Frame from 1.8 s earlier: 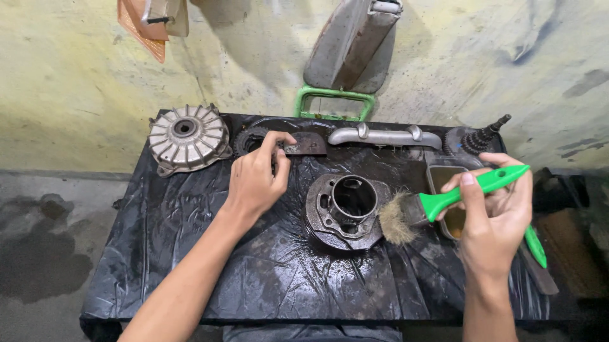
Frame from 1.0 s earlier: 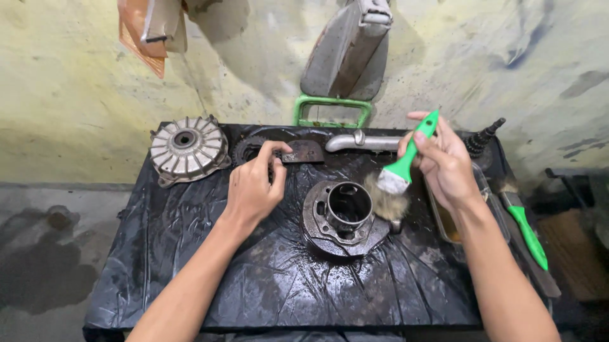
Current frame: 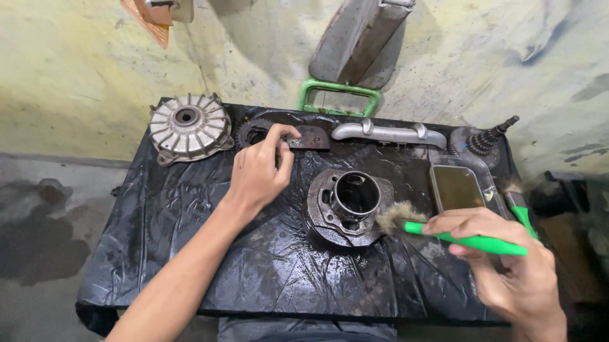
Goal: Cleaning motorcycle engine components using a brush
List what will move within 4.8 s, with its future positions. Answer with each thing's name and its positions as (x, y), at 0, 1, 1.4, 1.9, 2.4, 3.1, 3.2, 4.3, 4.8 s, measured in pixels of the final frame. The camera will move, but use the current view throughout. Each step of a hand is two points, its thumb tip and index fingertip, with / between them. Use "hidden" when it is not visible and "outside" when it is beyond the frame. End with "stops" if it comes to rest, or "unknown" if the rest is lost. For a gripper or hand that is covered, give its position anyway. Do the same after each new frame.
green-handled paintbrush: (442, 234) (421, 269) (426, 262) (427, 241) (420, 207) (419, 194) (421, 187) (350, 161) (360, 211)
right hand: (455, 239)/(450, 255) (455, 300)/(435, 297) (451, 312)/(431, 290) (449, 273)/(429, 272) (427, 226)/(439, 233) (428, 207)/(439, 217) (432, 199)/(444, 209) (342, 172)/(351, 156) (364, 226)/(366, 213)

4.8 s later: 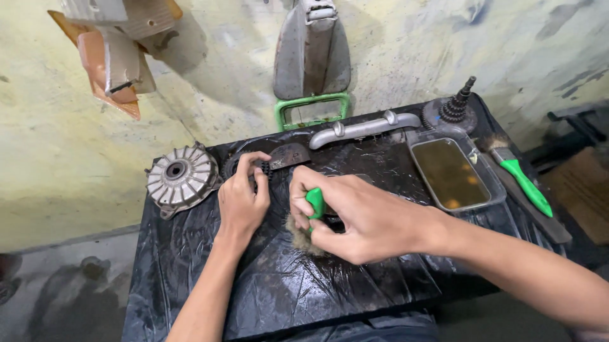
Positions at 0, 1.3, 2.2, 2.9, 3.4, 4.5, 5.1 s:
green-handled paintbrush: (310, 215) (316, 218) (347, 239) (411, 184) (415, 166) (394, 179) (373, 149)
right hand: (320, 226)/(313, 215) (306, 225)/(310, 225) (346, 247)/(342, 250) (420, 167)/(428, 151) (422, 140)/(429, 124) (394, 146)/(397, 132) (362, 114)/(352, 105)

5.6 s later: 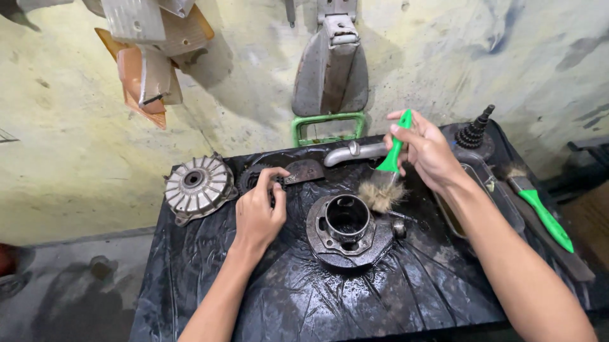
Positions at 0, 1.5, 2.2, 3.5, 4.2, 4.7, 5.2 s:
green-handled paintbrush: (391, 160) (301, 221) (328, 233) (417, 187) (404, 216) (421, 193) (425, 186)
right hand: (392, 127)/(386, 116) (294, 225)/(285, 208) (326, 233)/(321, 220) (418, 149)/(423, 143) (407, 184)/(410, 169) (432, 164)/(445, 151) (436, 155)/(455, 148)

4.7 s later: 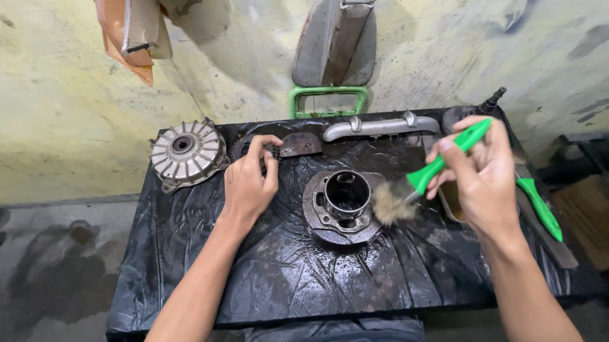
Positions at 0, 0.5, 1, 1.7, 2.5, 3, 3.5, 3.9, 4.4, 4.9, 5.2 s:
green-handled paintbrush: (428, 173) (434, 166) (438, 167) (424, 198) (420, 221) (423, 227) (428, 225) (430, 212) (426, 179) (409, 150) (399, 150)
right hand: (444, 143)/(459, 130) (450, 134)/(470, 128) (458, 134)/(476, 127) (438, 167)/(461, 162) (433, 197)/(460, 191) (446, 222)/(460, 192) (439, 212)/(459, 201) (438, 190)/(461, 176) (430, 150)/(442, 138) (408, 118)/(410, 98) (394, 118)/(392, 99)

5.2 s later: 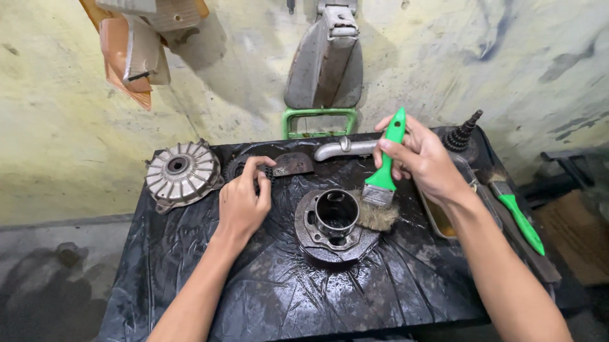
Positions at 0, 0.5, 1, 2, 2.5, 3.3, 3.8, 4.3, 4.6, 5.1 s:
green-handled paintbrush: (385, 171) (389, 175) (398, 155) (376, 186) (377, 179) (377, 163) (379, 178) (386, 177) (385, 166) (386, 171)
right hand: (379, 141)/(378, 124) (378, 148)/(379, 134) (398, 125)/(397, 104) (361, 172)/(346, 155) (363, 164)/(350, 147) (366, 145)/(358, 132) (366, 164)/(353, 148) (374, 164)/(365, 149) (375, 150)/(370, 135) (377, 150)/(373, 134)

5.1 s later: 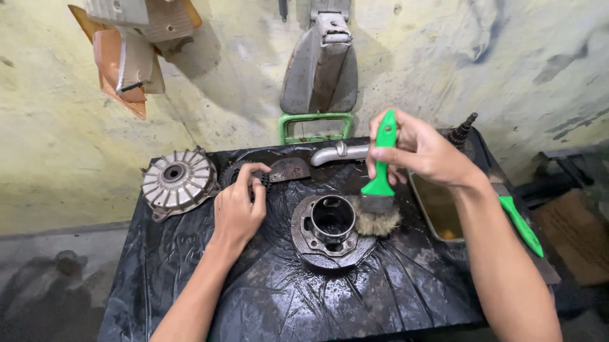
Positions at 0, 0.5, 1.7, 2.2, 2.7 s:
green-handled paintbrush: (381, 175) (374, 179) (303, 204) (309, 228) (384, 227)
right hand: (371, 154)/(366, 137) (361, 153)/(353, 139) (293, 211)/(297, 198) (291, 228)/(307, 230) (365, 219)/(382, 228)

